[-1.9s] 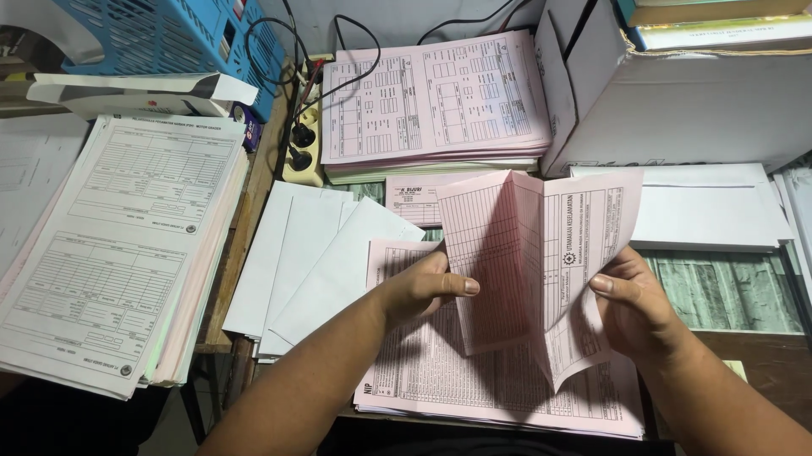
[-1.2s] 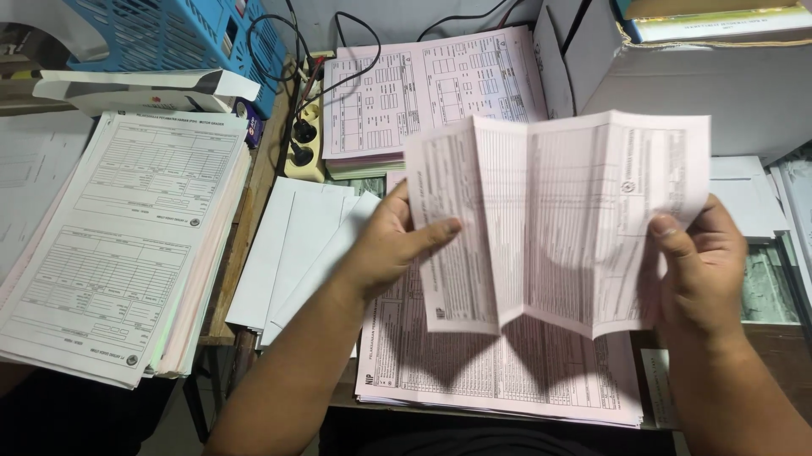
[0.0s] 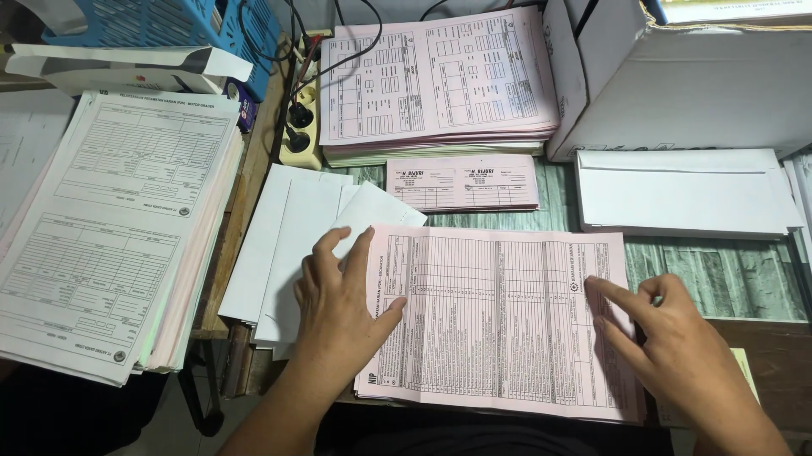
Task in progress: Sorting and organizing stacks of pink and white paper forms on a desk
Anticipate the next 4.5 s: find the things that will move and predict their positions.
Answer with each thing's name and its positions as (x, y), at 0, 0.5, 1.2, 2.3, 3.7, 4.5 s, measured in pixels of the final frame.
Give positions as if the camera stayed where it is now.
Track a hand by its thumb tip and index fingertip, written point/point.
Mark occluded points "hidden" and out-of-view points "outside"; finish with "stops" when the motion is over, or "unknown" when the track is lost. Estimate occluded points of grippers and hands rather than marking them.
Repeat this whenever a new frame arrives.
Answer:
pink lined receipt form with bold logos: (462, 182) (462, 182) (462, 182) (462, 182) (557, 226) (558, 212)
left hand: (403, 303)/(368, 233) (500, 351)/(500, 289) (453, 343)/(423, 250) (452, 310)/(427, 293) (490, 254)/(480, 230) (371, 242)/(373, 210)
right hand: (601, 328)/(594, 283) (490, 330)/(497, 259) (537, 337)/(563, 257) (552, 335)/(559, 281) (561, 245)/(575, 209) (577, 231)/(581, 209)

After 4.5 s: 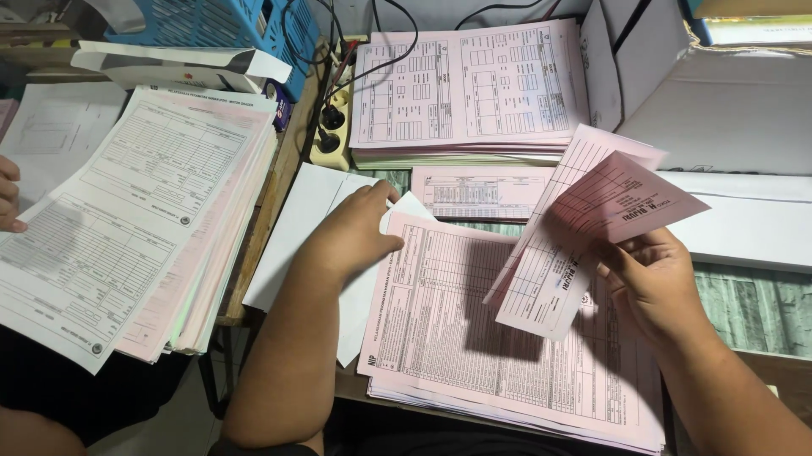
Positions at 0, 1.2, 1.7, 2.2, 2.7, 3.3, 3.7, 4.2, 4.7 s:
pink lined receipt form with bold logos: (584, 228) (562, 301) (547, 283) (552, 266) (586, 333) (567, 259) (558, 233) (541, 247) (529, 264)
left hand: (393, 244)/(397, 213) (388, 260)/(360, 175) (458, 255)/(443, 191) (514, 263)/(481, 187) (521, 306)/(535, 268) (500, 251)/(497, 248) (484, 242)/(476, 242) (527, 279)/(517, 238) (536, 295)/(528, 276)
right hand: (602, 248)/(608, 226) (570, 274)/(558, 250) (575, 264)/(582, 256) (585, 258)/(593, 256) (577, 306)/(556, 283) (572, 302)/(568, 253) (582, 270)/(588, 246) (563, 285)/(559, 248) (555, 333)/(532, 252)

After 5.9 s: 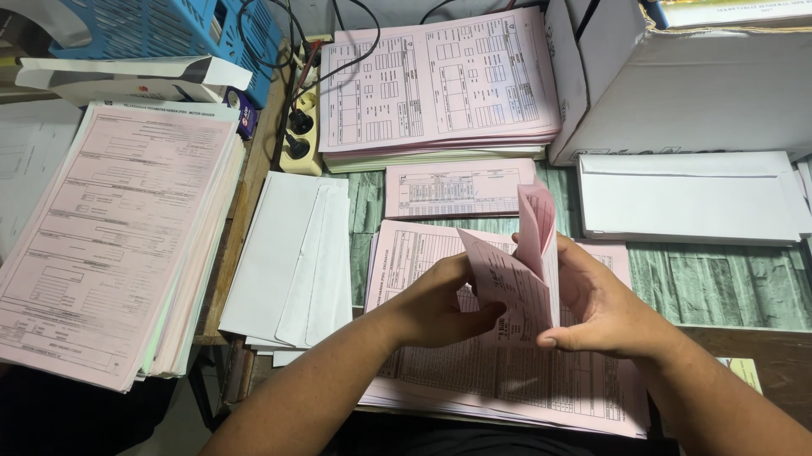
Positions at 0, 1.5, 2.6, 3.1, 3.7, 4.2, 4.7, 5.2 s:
pink lined receipt form with bold logos: (520, 272) (556, 230) (487, 336) stops
left hand: (502, 307)/(518, 292) (388, 205)/(368, 238) (493, 334)/(486, 234) (490, 323)/(478, 230) (512, 367)/(492, 272) (456, 357)/(420, 260) (573, 412)/(527, 302) (465, 359)/(402, 277)
right hand: (533, 347)/(517, 241) (762, 235)/(747, 236) (613, 343)/(684, 259) (513, 358)/(522, 296) (512, 356)/(523, 288) (543, 365)/(574, 283) stops

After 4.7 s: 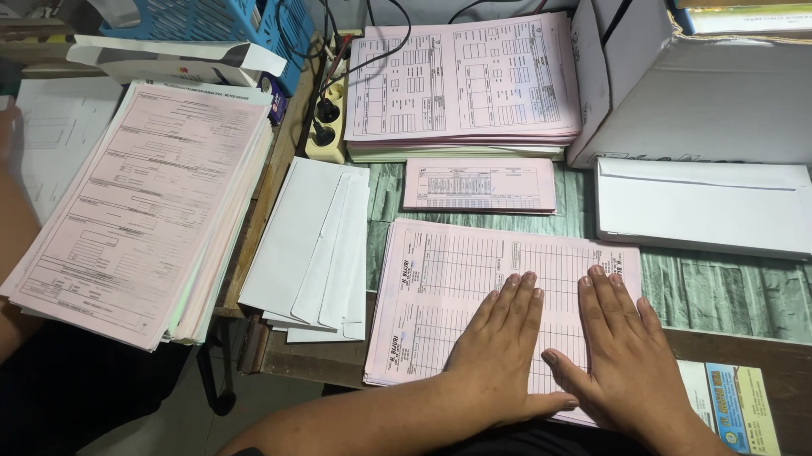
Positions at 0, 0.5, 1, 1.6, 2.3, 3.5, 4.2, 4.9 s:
pink form with dense grid: (480, 184) (480, 184) (480, 184) (480, 184) (477, 179) (580, 234) (560, 248) (590, 170)
left hand: (577, 401)/(539, 288) (473, 346)/(419, 259) (472, 347)/(419, 261) (451, 260)/(439, 237) (442, 205)/(458, 196) (524, 295)/(522, 253) (513, 254)/(508, 231) (424, 172)/(420, 168)
right hand: (549, 356)/(583, 278) (551, 359)/(584, 279) (499, 361)/(529, 283) (568, 316)/(579, 278) (557, 257)/(547, 247) (574, 261)/(571, 234) (583, 279)/(574, 257) (715, 209)/(727, 201)

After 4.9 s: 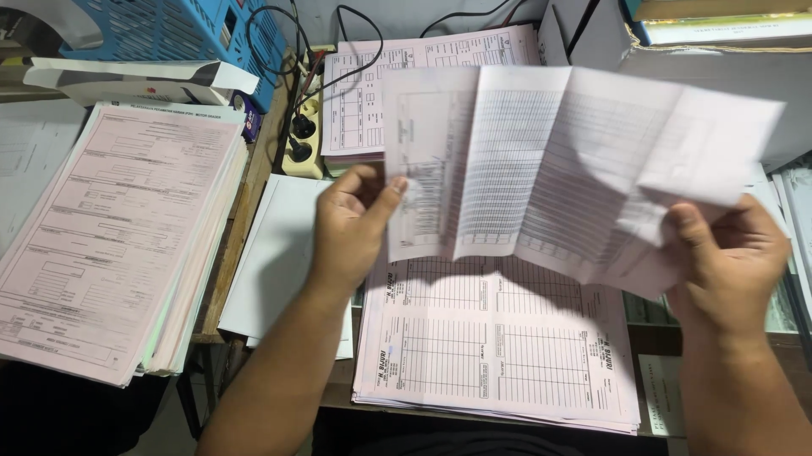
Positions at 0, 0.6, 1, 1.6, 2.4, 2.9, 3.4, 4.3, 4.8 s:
pink form with dense grid: (565, 177) (509, 327) (494, 328) (492, 339) stops
left hand: (404, 187)/(400, 183) (391, 314)/(382, 258) (387, 313)/(376, 262) (514, 375)/(510, 290) (500, 374)/(456, 266) (488, 324)/(432, 253) (479, 321)/(445, 241) (447, 281)/(420, 224) (433, 217)/(438, 197)
right hand: (684, 210)/(694, 201) (611, 335)/(619, 274) (593, 331)/(588, 291) (516, 338)/(519, 277) (498, 358)/(523, 276) (515, 335)/(551, 269) (518, 332)/(539, 257) (552, 362)/(538, 280) (552, 258)/(527, 252)

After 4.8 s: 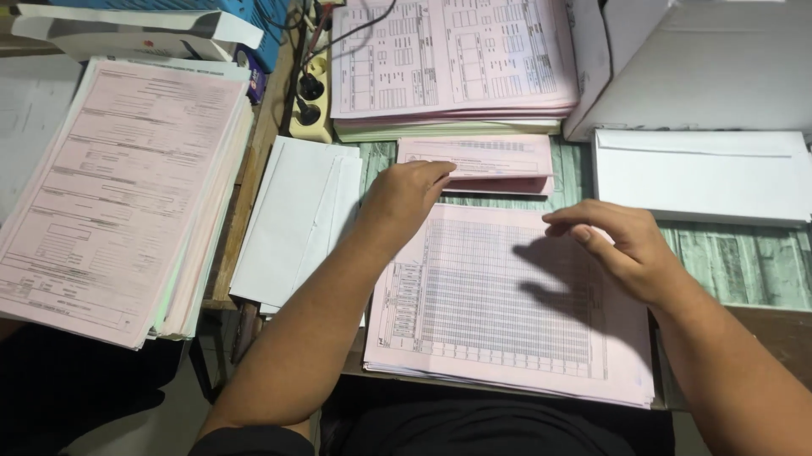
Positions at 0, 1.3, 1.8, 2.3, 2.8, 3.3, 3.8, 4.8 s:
pink form with signature boxes: (476, 160) (532, 237) (520, 249) (537, 217) (543, 198) (563, 180) (567, 176) (512, 302)
left hand: (448, 185)/(454, 164) (534, 256)/(530, 208) (526, 247)/(523, 186) (526, 248)/(526, 180) (474, 242)/(492, 189) (445, 191)/(434, 201) (472, 174)/(441, 148) (396, 266)/(386, 269)
right hand: (576, 228)/(548, 222) (550, 235)/(555, 193) (535, 234)/(546, 193) (541, 229)/(549, 203) (575, 216)/(571, 198) (640, 196)/(649, 153) (696, 171)/(687, 185) (637, 299)/(648, 327)

